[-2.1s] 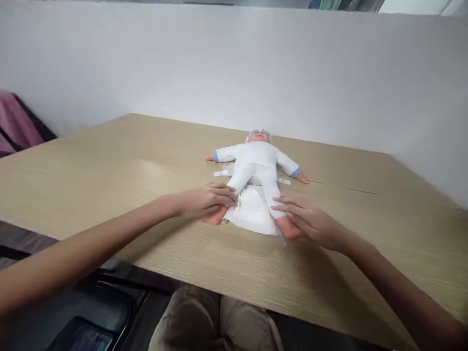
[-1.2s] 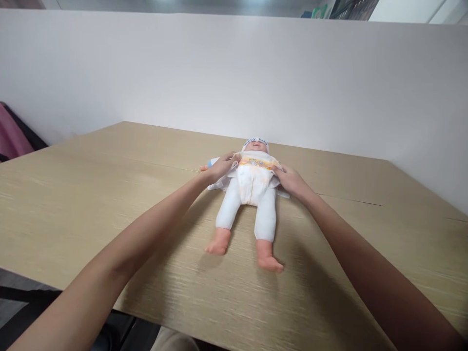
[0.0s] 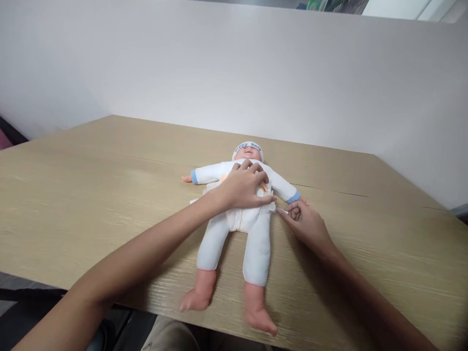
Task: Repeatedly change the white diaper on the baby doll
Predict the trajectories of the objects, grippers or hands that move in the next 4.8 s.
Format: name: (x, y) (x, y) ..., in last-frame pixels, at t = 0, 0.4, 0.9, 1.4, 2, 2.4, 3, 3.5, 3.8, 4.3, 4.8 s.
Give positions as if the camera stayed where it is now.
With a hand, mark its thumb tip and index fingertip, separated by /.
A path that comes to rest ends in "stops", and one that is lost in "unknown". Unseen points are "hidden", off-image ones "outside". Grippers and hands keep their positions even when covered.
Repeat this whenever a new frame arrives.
left hand: (276, 199)/(266, 186) (273, 205)/(267, 185) (271, 203)/(266, 184) (223, 184)/(232, 175) (206, 192)/(195, 198) (235, 171)/(225, 187) (229, 175)/(224, 181) (234, 231)/(231, 235) (236, 227)/(225, 220) (236, 227)/(223, 229) (235, 227)/(221, 226)
right hand: (277, 208)/(288, 213) (281, 195)/(289, 209) (264, 191)/(263, 189) (270, 199)/(261, 188) (220, 191)/(223, 188) (221, 185)/(223, 170) (237, 179)/(229, 167) (241, 247)/(237, 247) (249, 233)/(252, 238) (246, 234)/(247, 233) (244, 235)/(250, 228)

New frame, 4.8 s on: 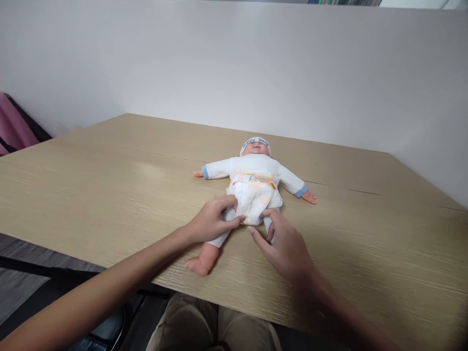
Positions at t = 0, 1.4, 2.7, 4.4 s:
left hand: (246, 217)/(233, 216) (241, 203)/(242, 203) (218, 192)/(218, 189) outside
right hand: (255, 226)/(260, 220) (261, 216)/(265, 222) (289, 215)/(287, 211) outside

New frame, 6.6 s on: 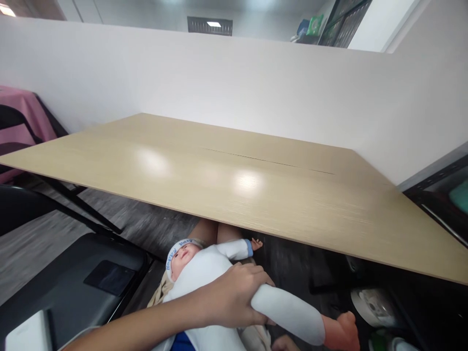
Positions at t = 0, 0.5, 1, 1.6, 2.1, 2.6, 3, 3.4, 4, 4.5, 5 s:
baby doll in white outfit: (223, 297) (219, 305) (217, 308) (217, 310) (212, 318) (213, 325) (241, 261) (240, 231) (245, 187) (248, 159) (247, 155)
left hand: (272, 328)/(278, 292) (266, 346)/(276, 307) outside/(272, 311) (243, 345)/(250, 327) unknown

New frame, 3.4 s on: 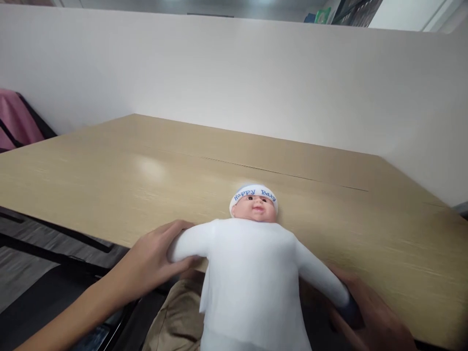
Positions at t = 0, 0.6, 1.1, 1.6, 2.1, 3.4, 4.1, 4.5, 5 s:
baby doll in white outfit: (254, 302) (254, 211) (256, 170) (255, 165) stops
white diaper with orange waistband: (230, 349) (230, 349) (230, 349) (230, 349) (230, 349) outside (243, 309) (243, 314) (241, 278)
left hand: (195, 254)/(198, 232) (219, 185)/(213, 180) (230, 157)/(222, 151) (221, 157)/(217, 150) (216, 166)/(212, 154) outside (229, 329)/(211, 291) (229, 325)/(211, 284) (218, 205)/(243, 196)
right hand: (323, 293)/(317, 267) (294, 205)/(296, 202) (283, 170)/(288, 167) (291, 171)/(294, 165) (289, 191)/(299, 177) unknown

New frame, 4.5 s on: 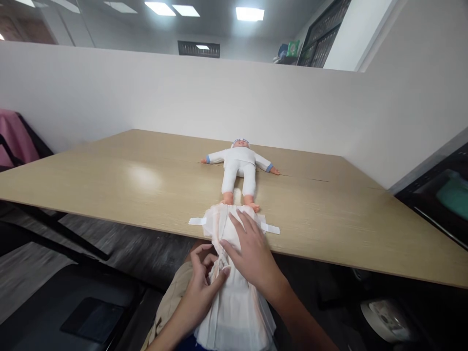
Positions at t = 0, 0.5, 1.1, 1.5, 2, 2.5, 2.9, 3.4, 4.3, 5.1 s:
baby doll in white outfit: (239, 165) (239, 165) (241, 162) (239, 158) (239, 152) (236, 151) (236, 152) (238, 159) (238, 173) (238, 173)
white diaper with orange waistband: (235, 265) (233, 244) (234, 238) (235, 231) (235, 204) (234, 197) (233, 190) (233, 190) (233, 190) (240, 170)
left hand: (225, 263)/(211, 246) (214, 193)/(232, 185) (243, 198)/(254, 199) (252, 174)/(263, 171) (252, 151)/(260, 143) (251, 146)/(255, 142) (250, 154)/(255, 148) (227, 179)/(232, 174) (206, 190)/(226, 189) (227, 157)/(222, 165)
right hand: (226, 237)/(231, 216) (222, 232)/(226, 211) (224, 238)/(226, 210) (224, 228)/(224, 204) (225, 183)/(226, 174) unknown

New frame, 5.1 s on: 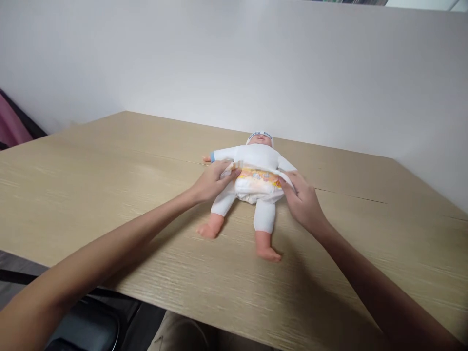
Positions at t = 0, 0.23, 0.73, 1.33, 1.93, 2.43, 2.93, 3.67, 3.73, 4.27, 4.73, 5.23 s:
white diaper with orange waistband: (257, 184) (255, 171) (255, 194) (255, 197) (254, 197) (254, 197) (256, 197) (251, 197) (251, 196) (254, 195) stops
left hand: (241, 169)/(232, 178) (245, 146)/(243, 157) (244, 166)/(243, 178) (270, 167)/(267, 165) (285, 200)/(278, 180) (281, 197)/(276, 178) (273, 190)/(276, 171) (218, 192)/(207, 194) (218, 188)/(206, 194) (250, 165)/(248, 176) (244, 169)/(238, 174) (249, 212)/(248, 214)
right hand: (280, 177)/(274, 180) (272, 151)/(269, 161) (278, 173)/(276, 180) (289, 199)/(296, 203) (298, 189)/(302, 202) (272, 175)/(276, 181) (282, 196)/(272, 178) (236, 182)/(237, 180) (235, 183)/(237, 180) (242, 174)/(240, 162) (250, 175)/(243, 163) (259, 223)/(256, 219)

